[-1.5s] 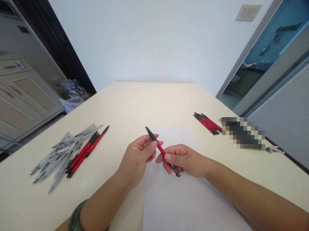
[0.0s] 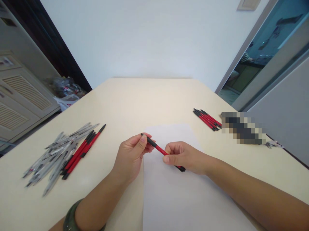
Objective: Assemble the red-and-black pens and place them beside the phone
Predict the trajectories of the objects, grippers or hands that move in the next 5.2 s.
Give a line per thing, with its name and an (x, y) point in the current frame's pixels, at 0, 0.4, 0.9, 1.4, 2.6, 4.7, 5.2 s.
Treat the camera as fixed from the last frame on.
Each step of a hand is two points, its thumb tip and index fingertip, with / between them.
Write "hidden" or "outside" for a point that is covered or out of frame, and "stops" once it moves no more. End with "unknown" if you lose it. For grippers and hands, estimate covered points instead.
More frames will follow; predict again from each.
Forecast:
red pen barrel with black clip: (169, 158) (171, 159) (171, 162) (171, 164) (172, 167) (187, 161) (189, 160)
black pen tip section: (149, 140) (148, 140) (149, 141) (150, 142) (151, 143) (143, 144) (151, 143)
left hand: (148, 137)/(152, 138) (147, 137)/(152, 138) (147, 137)/(152, 138) (147, 137)/(153, 139) (148, 138)/(153, 140) (146, 135)/(142, 144) (158, 137)/(150, 142)
right hand: (165, 157)/(168, 162) (166, 155)/(171, 161) (165, 155)/(168, 161) (164, 159)/(167, 163) (163, 155)/(161, 165) (172, 141)/(171, 144) (175, 138)/(173, 142)

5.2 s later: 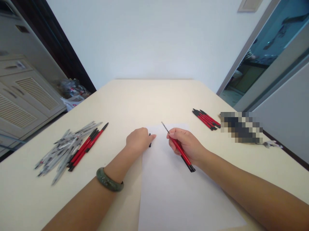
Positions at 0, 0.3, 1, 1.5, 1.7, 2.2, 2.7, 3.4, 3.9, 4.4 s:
red pen barrel with black clip: (184, 155) (184, 154) (180, 154) (173, 166) (177, 169) (184, 153) (184, 151) (163, 169) (163, 171) (162, 160)
small metal spring: (164, 126) (165, 124) (164, 127) (154, 135) (142, 125) hidden hidden (155, 137) stops
thin ink refill: (167, 130) (167, 129) (166, 130) (158, 142) (156, 145) (168, 127) (169, 125) (173, 127) (164, 137) (164, 139)
white sheet of paper: (179, 176) (179, 176) (173, 175) stops
left hand: (157, 135)/(149, 140) (157, 137)/(148, 143) (158, 161)/(146, 159) (158, 137)/(158, 143) (144, 128)/(145, 133) (156, 137)/(156, 140) (157, 135)/(155, 140) (170, 158)/(167, 171) (170, 161)/(165, 169) (165, 150)/(163, 160)
right hand: (172, 136)/(169, 138) (172, 135)/(170, 138) (169, 136)/(168, 139) (161, 147)/(160, 151) (161, 153)/(161, 156) (173, 133)/(171, 136) (173, 132)/(172, 135) (173, 125)/(171, 131) (165, 136)/(170, 142) (163, 139)/(171, 147)

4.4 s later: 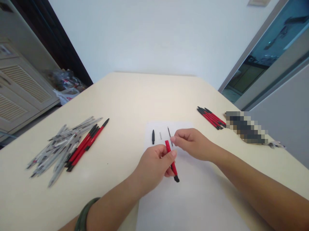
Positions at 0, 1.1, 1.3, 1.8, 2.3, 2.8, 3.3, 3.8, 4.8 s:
red pen barrel with black clip: (172, 161) (184, 136) (184, 136) (184, 137) (184, 137) (184, 137) (185, 136) (173, 147) (174, 166)
left hand: (177, 151)/(173, 161) (188, 185)/(186, 178) (189, 187)/(186, 180) (194, 214)/(199, 189) unknown
right hand: (173, 138)/(181, 147) (183, 139)/(193, 147) (184, 137)/(194, 147) (195, 132)/(199, 138) (195, 131)/(198, 137) (190, 129)/(198, 138) (186, 140)/(193, 145) (180, 158)/(190, 163) (171, 134)/(172, 132)

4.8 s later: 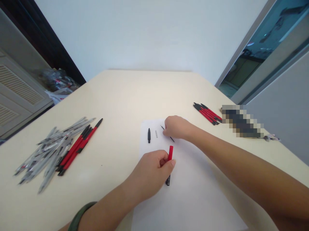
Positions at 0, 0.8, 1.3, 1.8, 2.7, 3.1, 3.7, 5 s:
red pen barrel with black clip: (169, 164) (169, 164) (170, 163) (170, 160) (171, 161) (170, 159) (169, 159) (173, 159)
small metal spring: (156, 133) (156, 133) (156, 133) (156, 133) (169, 121) (177, 113) (172, 118) (176, 132)
thin ink refill: (168, 135) (185, 118) (179, 128) (173, 135) (174, 136) (172, 134) (172, 133) (175, 137)
left hand: (174, 160)/(166, 171) (174, 159)/(170, 170) (174, 159)/(170, 170) (174, 158)/(174, 168) (174, 159)/(173, 169) (173, 157)/(171, 168) (173, 157)/(171, 167) (175, 159)/(177, 167)
right hand: (167, 131)/(168, 130) (186, 118)/(187, 115) (180, 127)/(181, 125) (177, 137)/(170, 136) (165, 138)/(166, 137) (179, 111)/(179, 113) (174, 114)/(175, 117) (148, 137)/(155, 136)

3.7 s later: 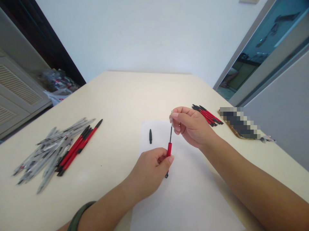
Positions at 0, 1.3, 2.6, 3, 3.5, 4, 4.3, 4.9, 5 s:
red pen barrel with black clip: (168, 159) (171, 159) (170, 160) (167, 154) (162, 148) (160, 142) (160, 142) (162, 143) (162, 145)
black pen tip section: (151, 136) (151, 136) (179, 114) (172, 124) (168, 124) (169, 124) (171, 126) (171, 128) (172, 128)
small metal spring: (171, 119) (175, 133) (174, 133) hidden hidden hidden hidden hidden hidden
left hand: (172, 157)/(171, 167) (175, 159)/(176, 167) (175, 158)/(175, 168) (172, 154)/(173, 160) (167, 147)/(170, 151) (160, 140)/(165, 147) (162, 141)/(164, 148) (162, 143)/(163, 153) (164, 145)/(164, 152)
right hand: (174, 115)/(174, 118) (148, 138)/(154, 137) (179, 115)/(179, 114) (173, 126)/(173, 124) (171, 125)/(169, 126) (169, 126)/(166, 124) (168, 128)/(168, 129) (167, 131)/(170, 133) (165, 132)/(170, 134)

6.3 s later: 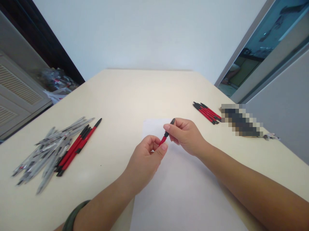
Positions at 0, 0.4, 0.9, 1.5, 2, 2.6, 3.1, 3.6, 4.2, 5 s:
red pen barrel with black clip: (161, 144) (161, 145) (161, 143) (158, 154) (159, 154) (162, 159) (163, 162) (152, 144) (211, 100) (205, 112)
black pen tip section: (170, 127) (169, 127) (169, 127) (169, 126) (170, 126) (166, 127) (166, 131) (137, 117) (191, 126) (188, 132)
left hand: (164, 142)/(163, 149) (167, 145)/(163, 152) (163, 143)/(164, 150) (160, 139)/(169, 149) (163, 141)/(167, 152) (168, 148)/(168, 153) (171, 154)/(166, 161) (152, 133)/(153, 140) (170, 151)/(170, 160) (175, 165)/(175, 165)
right hand: (165, 126)/(172, 135) (165, 126)/(172, 135) (165, 126)/(171, 136) (166, 124)/(172, 135) (166, 123)/(175, 134) (168, 121)/(164, 130) (166, 126)/(164, 134) (164, 149)/(154, 143) (231, 84)/(204, 101) (210, 89)/(190, 103)

